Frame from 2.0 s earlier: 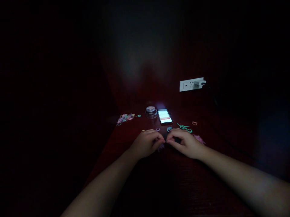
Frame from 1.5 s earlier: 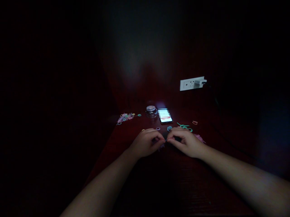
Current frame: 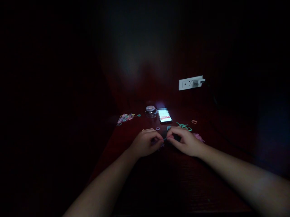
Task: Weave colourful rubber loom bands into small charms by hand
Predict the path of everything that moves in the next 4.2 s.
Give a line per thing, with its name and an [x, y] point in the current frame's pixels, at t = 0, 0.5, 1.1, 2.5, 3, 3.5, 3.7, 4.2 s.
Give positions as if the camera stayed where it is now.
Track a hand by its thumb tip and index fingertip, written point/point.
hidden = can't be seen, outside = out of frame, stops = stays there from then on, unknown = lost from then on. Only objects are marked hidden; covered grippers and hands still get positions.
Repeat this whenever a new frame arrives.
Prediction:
blue loom band: [165, 139] [165, 139] [165, 139] [165, 140] [175, 136] [175, 138] [174, 138] hidden
right hand: [168, 138]/[170, 141] [169, 138]/[169, 141] [169, 138]/[170, 140] [169, 137]/[170, 140] [176, 133]/[176, 135] [175, 135]/[175, 137] [175, 136]/[174, 138] [176, 132]/[173, 134]

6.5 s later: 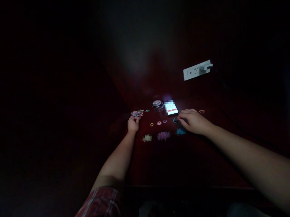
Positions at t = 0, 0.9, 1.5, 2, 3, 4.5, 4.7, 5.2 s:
left hand: [138, 119]/[139, 120] [141, 124]/[144, 123] [143, 126]/[142, 124] [143, 125]/[141, 123] [142, 122]/[143, 121] [144, 124]/[142, 121] stops

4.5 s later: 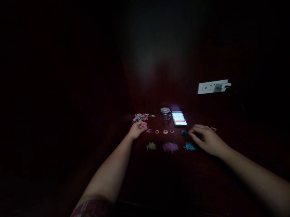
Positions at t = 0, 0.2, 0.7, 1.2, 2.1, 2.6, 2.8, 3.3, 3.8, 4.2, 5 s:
pink loom band: [148, 128] [148, 128] [148, 128] [149, 128] [186, 134] [184, 134] [185, 134] [186, 135] [186, 135] [186, 135] [193, 130]
left hand: [149, 129]/[147, 125] [149, 129]/[147, 125] [149, 130]/[147, 126] [150, 128]/[147, 126] [185, 135]/[185, 132] [182, 135]/[182, 132] [182, 135]/[182, 132] [182, 135]/[183, 133] [182, 136]/[183, 132] [183, 136]/[183, 137] [141, 128]/[140, 127]
right hand: [190, 134]/[190, 136] [190, 133]/[190, 136] [190, 134]/[189, 136] [190, 134]/[189, 136] [188, 136]/[187, 137] [189, 135]/[186, 136] [190, 134]/[188, 136] [191, 135]/[189, 137] [191, 135]/[191, 138] [189, 135]/[189, 137] [197, 130]/[196, 132]

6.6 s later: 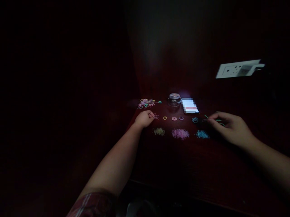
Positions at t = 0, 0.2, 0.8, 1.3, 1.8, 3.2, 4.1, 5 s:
pink loom band: [205, 120] [205, 120] [205, 119] [206, 118] [206, 118] [237, 129] [236, 136] hidden
right hand: [207, 120]/[209, 122] [208, 120]/[209, 122] [207, 120]/[208, 122] [208, 119]/[209, 121] [207, 119]/[209, 121] [240, 130]/[242, 132] [238, 137]/[237, 138] [244, 116]/[243, 121]

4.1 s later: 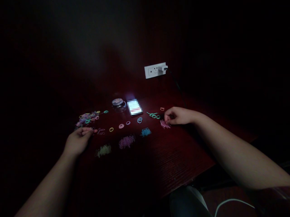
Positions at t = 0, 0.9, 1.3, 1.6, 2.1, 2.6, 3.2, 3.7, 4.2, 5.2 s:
purple loom band: hidden hidden hidden hidden hidden [93, 132] [97, 128] [118, 133] [121, 137] [123, 136]
left hand: [93, 131]/[92, 130] [95, 129]/[92, 130] [95, 129]/[92, 130] [95, 130]/[93, 129] [93, 128]/[93, 129] [91, 130]/[92, 130] [96, 128]/[96, 127] [117, 134]/[110, 135] [119, 139]/[113, 138] [121, 140]/[121, 133]
right hand: [167, 124]/[167, 124] [164, 107]/[166, 110] [163, 107]/[166, 108] [162, 106]/[165, 108] [162, 106]/[165, 108] [163, 106]/[165, 108] [156, 113]/[156, 113] [121, 138]/[114, 131] [125, 136]/[122, 136] [127, 136]/[126, 139]

